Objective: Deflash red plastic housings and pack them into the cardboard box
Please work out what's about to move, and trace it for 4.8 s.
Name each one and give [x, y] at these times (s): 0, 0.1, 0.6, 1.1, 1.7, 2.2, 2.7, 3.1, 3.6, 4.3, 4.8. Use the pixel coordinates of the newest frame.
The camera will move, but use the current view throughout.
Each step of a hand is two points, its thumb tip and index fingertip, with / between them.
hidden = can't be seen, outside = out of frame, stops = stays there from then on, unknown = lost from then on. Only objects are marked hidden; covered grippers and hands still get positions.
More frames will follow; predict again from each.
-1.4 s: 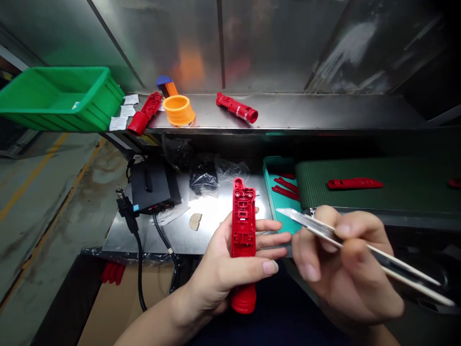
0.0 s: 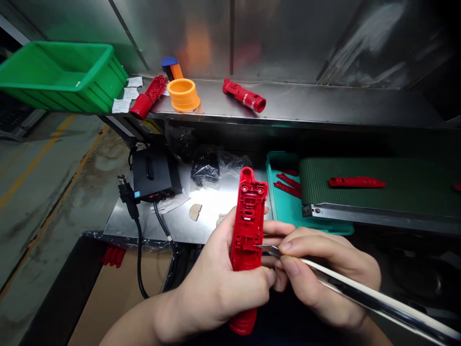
red plastic housing: [248, 248] [248, 248] [247, 251] [246, 252] [239, 247] [232, 216] [212, 216] [200, 237] [202, 240] [196, 245] [205, 211]
thin metal trimming knife: [353, 290] [354, 292] [356, 295] [357, 294] [348, 280] [284, 277] [313, 283] [313, 296] [314, 297] [314, 300] [322, 272]
left hand: [289, 284]/[284, 230] [287, 284]/[283, 228] [293, 293]/[285, 230] [294, 293]/[286, 230] [278, 292]/[279, 222] [275, 257]/[258, 212] [255, 235]/[243, 211] [253, 237]/[244, 232] [252, 234]/[242, 231] [251, 232]/[238, 231] [246, 225]/[227, 207]
right hand: [281, 259]/[280, 259] [281, 258]/[280, 259] [282, 260]/[279, 265] [279, 262]/[276, 262] [276, 264]/[275, 263] outside/[245, 280] [313, 330]/[293, 277] [264, 270]/[261, 272] [266, 270]/[259, 271] [267, 273]/[257, 279] [292, 261]/[291, 248]

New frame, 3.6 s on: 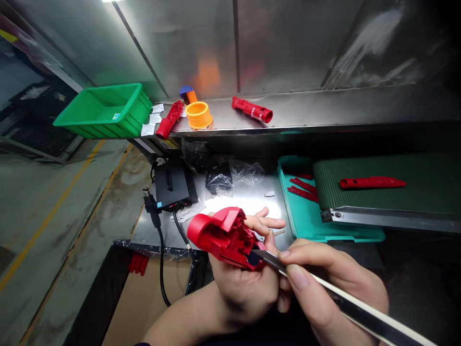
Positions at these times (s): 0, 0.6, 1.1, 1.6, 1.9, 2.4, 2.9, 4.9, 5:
red plastic housing: [227, 239] [222, 243] [226, 215] [204, 227] [189, 224] [205, 217] [231, 261] [234, 248] [240, 243]
thin metal trimming knife: [339, 300] [338, 302] [345, 275] [270, 226] [257, 218] stops
small white wad: [269, 193] [269, 193] [269, 193] [269, 193] [269, 193] [269, 193] [269, 193] [239, 237] [238, 246]
left hand: [270, 235]/[261, 229] [268, 233]/[258, 229] [264, 227]/[245, 210] [193, 203]/[217, 197] [179, 209]/[205, 228] [209, 212]/[214, 210] [223, 239]/[239, 234] [252, 253]/[240, 235] [260, 252]/[245, 231]
right hand: [286, 267]/[279, 266] [287, 268]/[278, 271] [310, 259]/[307, 246] unknown

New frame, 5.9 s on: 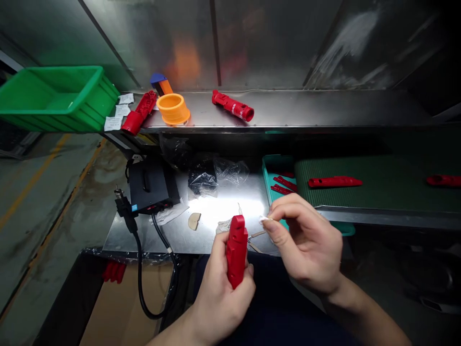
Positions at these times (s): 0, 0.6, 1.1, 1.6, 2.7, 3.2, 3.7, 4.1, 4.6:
red plastic housing: [237, 253] [247, 278] hidden hidden [224, 255] [279, 301] [281, 311] [290, 292] [281, 323]
small white wad: [264, 220] [267, 257] [251, 259] hidden [269, 224] stops
red air blow gun: hidden hidden hidden hidden [335, 261] [360, 319] [365, 345] [360, 295] hidden
left hand: [254, 265]/[242, 243] [247, 288]/[254, 268] unknown
right hand: [268, 224]/[269, 230] [266, 248]/[274, 257] [258, 250]/[253, 261] [243, 231]/[240, 236] [321, 258]/[324, 255] [344, 307]/[342, 309] outside [351, 287]/[348, 285] unknown

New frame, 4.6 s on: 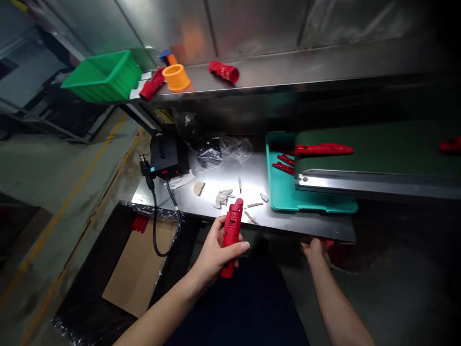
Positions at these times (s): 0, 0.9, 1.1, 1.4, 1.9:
red plastic housing: [231, 236] [121, 169] [130, 164] [153, 149] [158, 161]
left hand: [249, 242]/[234, 222] [113, 180]/[129, 158] [123, 168]/[134, 155] [140, 149]/[148, 143] [148, 151]/[157, 152]

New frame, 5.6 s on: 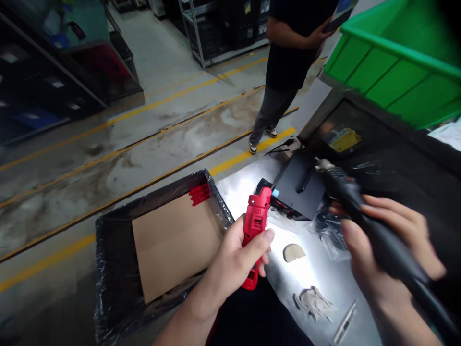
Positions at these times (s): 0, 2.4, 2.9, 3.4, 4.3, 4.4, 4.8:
red plastic housing: [255, 234] hidden [205, 194] [206, 202] stops
white cloth: [313, 304] [313, 304] [313, 304] [313, 304] [336, 305] outside outside

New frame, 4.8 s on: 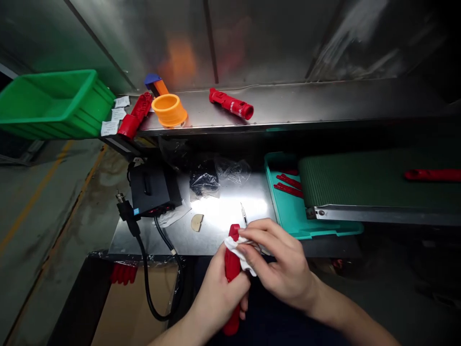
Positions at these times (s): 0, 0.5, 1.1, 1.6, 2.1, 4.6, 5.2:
red plastic housing: [232, 277] [230, 296] [225, 298] [225, 283] [228, 281] hidden [225, 327]
white cloth: [241, 252] [239, 254] [250, 256] [236, 276] [234, 287] outside [272, 320]
left hand: [254, 271]/[247, 250] [248, 300]/[246, 273] [248, 293]/[241, 272] [258, 293]/[243, 257] [254, 292]/[245, 276] unknown
right hand: [245, 247]/[235, 240] [242, 260]/[231, 266] [259, 242]/[245, 237] [245, 288]/[230, 287] [241, 287]/[230, 290] [254, 340]/[244, 345] [284, 329]/[289, 321]

